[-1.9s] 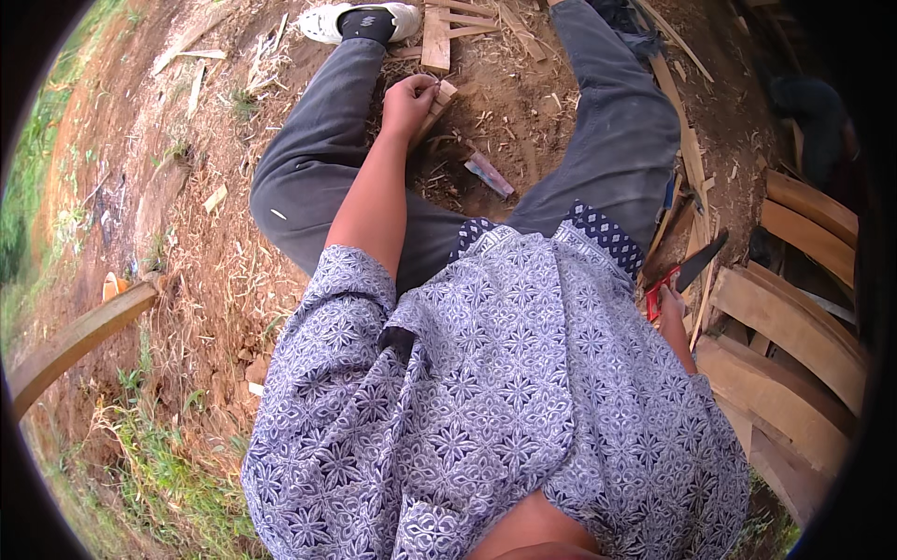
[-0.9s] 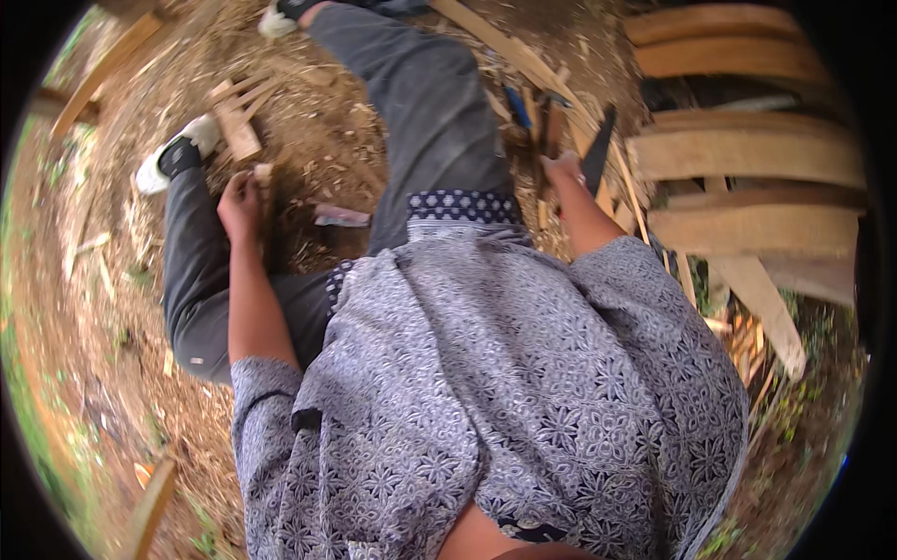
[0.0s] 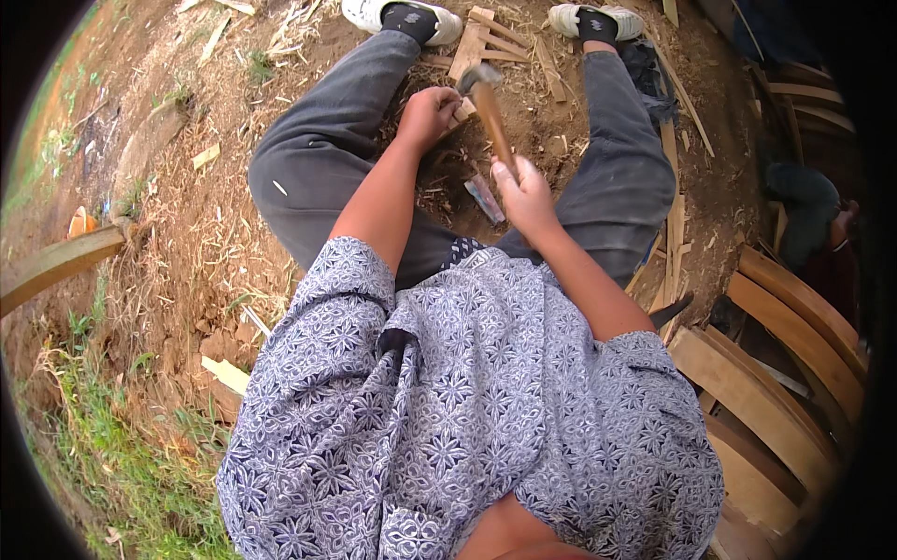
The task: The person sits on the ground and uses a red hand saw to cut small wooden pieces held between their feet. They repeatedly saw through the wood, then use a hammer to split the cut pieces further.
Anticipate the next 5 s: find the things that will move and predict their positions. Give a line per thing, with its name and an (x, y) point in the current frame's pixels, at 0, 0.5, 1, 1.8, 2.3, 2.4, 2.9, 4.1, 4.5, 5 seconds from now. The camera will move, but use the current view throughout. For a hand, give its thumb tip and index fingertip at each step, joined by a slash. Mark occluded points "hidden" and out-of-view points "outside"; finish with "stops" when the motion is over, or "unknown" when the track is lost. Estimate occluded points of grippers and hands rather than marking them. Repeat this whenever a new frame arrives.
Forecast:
claw hammer with wooden handle: (489, 119) (525, 98) (520, 141) (517, 116) (521, 96) (544, 91) (550, 94) (534, 97) (514, 117) (558, 75)
left hand: (458, 104)/(458, 98) (458, 103)/(457, 97) (464, 97)/(461, 93) (467, 104)/(464, 99) (467, 107)/(465, 101) (467, 107)/(465, 102) (469, 108)/(466, 102) (466, 108)/(462, 104) (464, 115)/(456, 95) (421, 150)/(403, 129)
right hand: (499, 164)/(496, 160) (517, 151)/(512, 146) (516, 177)/(513, 180) (520, 159)/(515, 161) (520, 149)/(518, 147) (528, 143)/(525, 139) (527, 155)/(527, 148) (517, 154)/(519, 146) (512, 164)/(509, 159) (537, 125)/(537, 116)

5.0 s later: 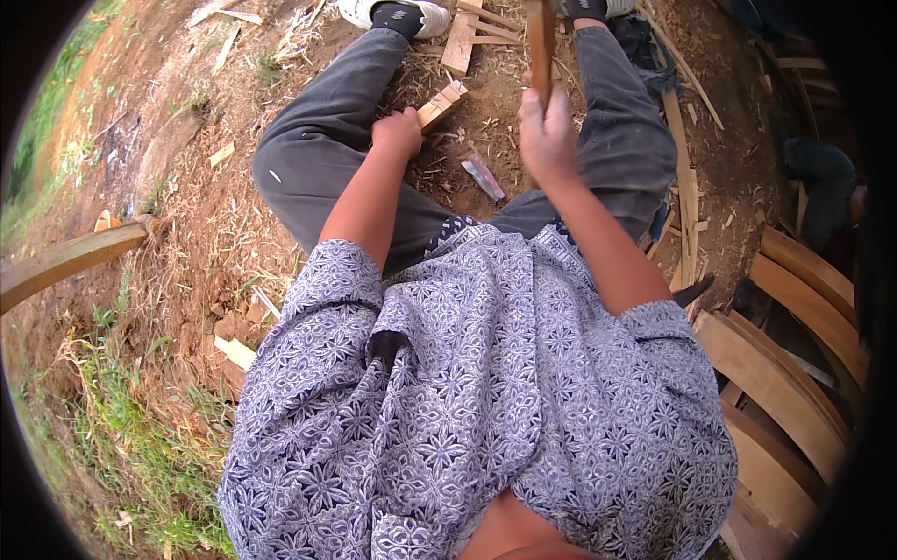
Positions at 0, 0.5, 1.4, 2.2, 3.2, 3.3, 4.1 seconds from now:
claw hammer with wooden handle: (540, 50) (571, 38) (560, 56) (505, 68) (551, 35) (517, 51) (580, 21)
notched wooden block: (433, 109) (429, 109) (436, 108) (439, 106) (452, 66) stops
left hand: (423, 139)/(404, 120) (424, 138)/(404, 120) (425, 138)/(408, 121) (431, 136)/(413, 120) (445, 102)/(426, 91) stops
right hand: (520, 97)/(522, 90) (533, 87)/(536, 68) (520, 107)/(521, 91) (495, 111)/(498, 113) (524, 72)/(517, 74) (514, 83)/(511, 87) (533, 62)/(522, 66)

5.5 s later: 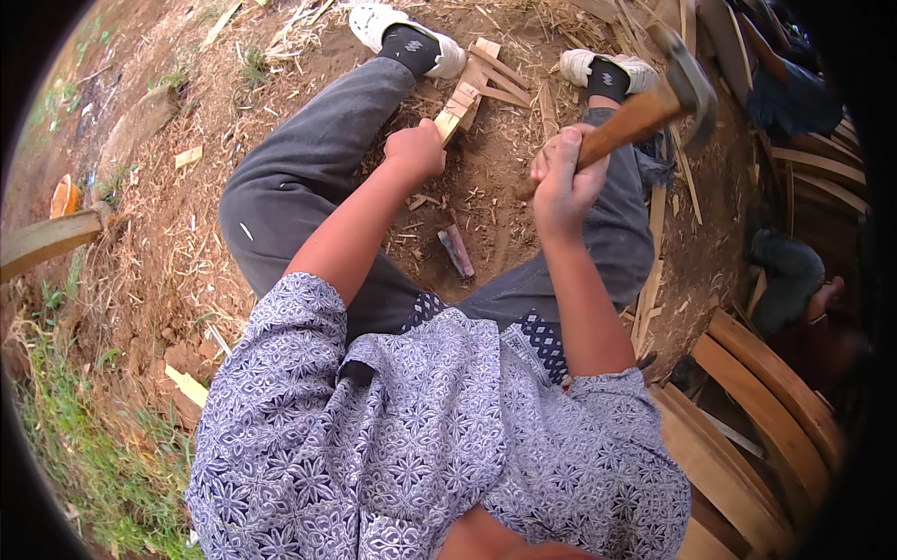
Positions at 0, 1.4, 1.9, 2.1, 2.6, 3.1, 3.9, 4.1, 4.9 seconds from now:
claw hammer with wooden handle: (631, 123) (589, 113) (550, 112) (509, 94) (537, 212) (543, 210) (539, 203) (539, 202) (507, 189)
notched wooden block: (454, 112) (469, 110) (474, 114) (463, 108) (466, 146) (403, 140) (475, 190) (465, 174) (447, 159)
left hand: (442, 155)/(421, 139) (447, 156)/(432, 136) (443, 154)/(435, 136) (443, 156)/(428, 138) (466, 173)/(468, 159) (357, 195)/(329, 160) (477, 214)/(472, 210) (450, 206)/(439, 175) (439, 165)/(440, 133)
right hand: (550, 132)/(539, 136) (527, 124)/(526, 126) (544, 133)/(531, 137) (522, 125)/(523, 147) (537, 209)/(520, 226) (539, 200)/(524, 215) (530, 206)/(515, 220) (529, 206)/(513, 221) (506, 229)/(500, 219)

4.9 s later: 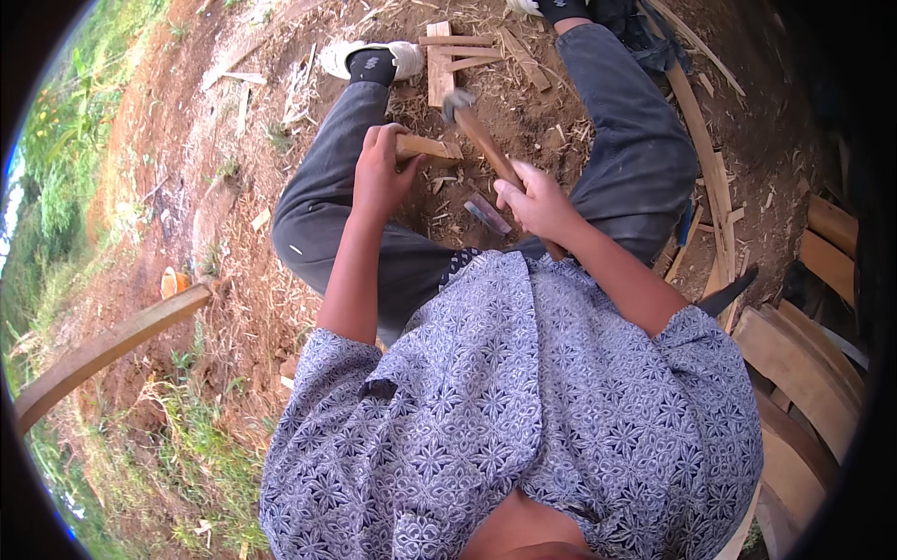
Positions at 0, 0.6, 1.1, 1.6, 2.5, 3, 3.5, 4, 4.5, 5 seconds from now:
claw hammer with wooden handle: (485, 146) (492, 106) (495, 99) (481, 108) (493, 84) (483, 115) (469, 162) (498, 172) (549, 130) outside
notched wooden block: (421, 147) (415, 150) (415, 151) (414, 150) (413, 152) (414, 152) (411, 151) (409, 152) (398, 75) (409, 78)
left hand: (418, 155)/(401, 130) (421, 158)/(402, 134) (423, 159)/(403, 137) (421, 158)/(400, 137) (419, 159)/(397, 140) (419, 158)/(398, 138) (418, 158)/(398, 138) (414, 157)/(391, 139) (410, 76)/(377, 67) (408, 80)/(381, 67)
right hand: (499, 182)/(495, 175) (500, 158)/(489, 146) (494, 162)/(487, 140) (485, 160)/(485, 149) (482, 150)/(483, 136) (487, 154)/(492, 139) (489, 169)/(492, 160) (506, 192)/(515, 184) (546, 153)/(544, 157) outside

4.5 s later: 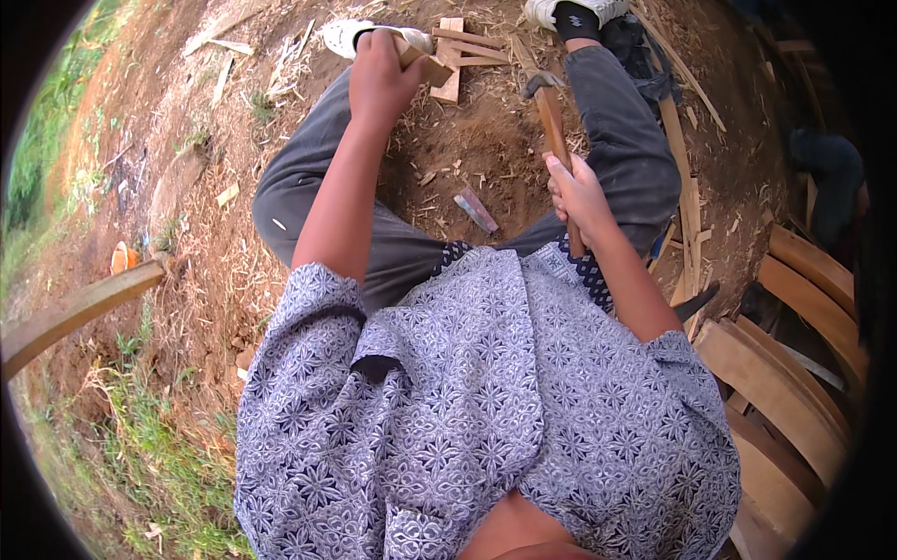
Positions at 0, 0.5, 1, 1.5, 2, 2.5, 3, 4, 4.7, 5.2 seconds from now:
claw hammer with wooden handle: (554, 136) (627, 10) (553, 86) (474, 102) (510, 96) (466, 115) (487, 110) (569, 139) outside (502, 68)
notched wooden block: (415, 59) (421, 65) (410, 88) (407, 95) (418, 92) (411, 89) (421, 106) (423, 101) (432, 91) (431, 92)
left hand: (426, 62)/(395, 46) (420, 67)/(396, 49) (397, 97)/(377, 85) (404, 110)/(384, 95) (407, 99)/(409, 76) (397, 95)/(395, 72) (404, 99)/(379, 82) (414, 123)/(405, 124) (418, 122)/(407, 109) (418, 127)/(406, 119)
right hand: (549, 157)/(544, 161) (637, 11)/(584, 1) (557, 102)/(543, 118) (493, 107)/(490, 122) (516, 129)/(525, 120) (473, 139)/(477, 124) (487, 131)/(489, 131) (568, 170)/(576, 148) unknown

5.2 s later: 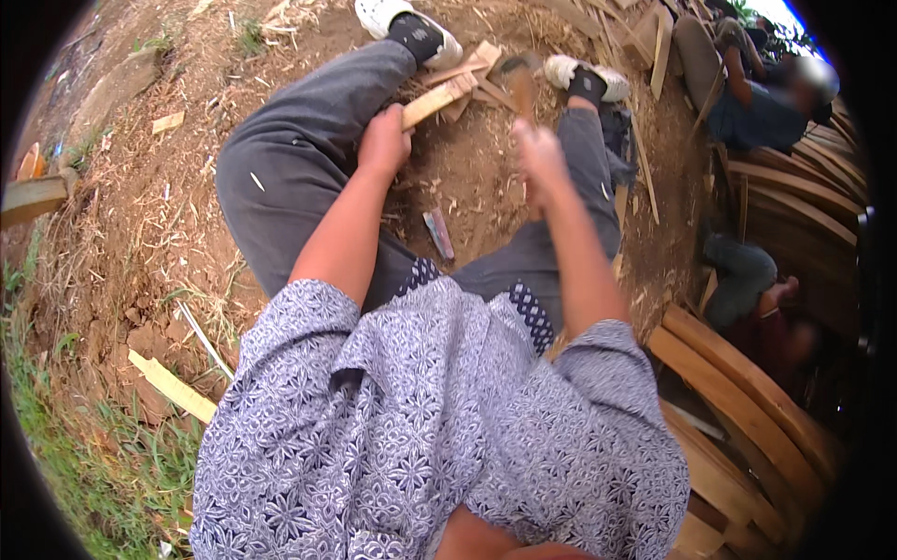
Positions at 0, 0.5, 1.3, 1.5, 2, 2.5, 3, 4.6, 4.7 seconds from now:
claw hammer with wooden handle: (524, 112) (777, 139) (542, 127) (505, 133) (835, 197) (537, 155) (620, 173) (533, 95) (515, 106)
notched wooden block: (436, 99) (431, 100) (425, 104) (437, 106) (428, 102) (431, 107) (519, 169) (423, 110) (424, 109)
left hand: (406, 128)/(398, 115) (405, 129)/(395, 119) (400, 136)/(393, 121) (410, 138)/(404, 125) (403, 135)/(394, 123) (400, 141)/(392, 130) (436, 181)/(464, 152) (383, 141)/(386, 118) (384, 141)/(386, 118)
right hand: (519, 119)/(514, 136) (796, 133)/(756, 108) unknown

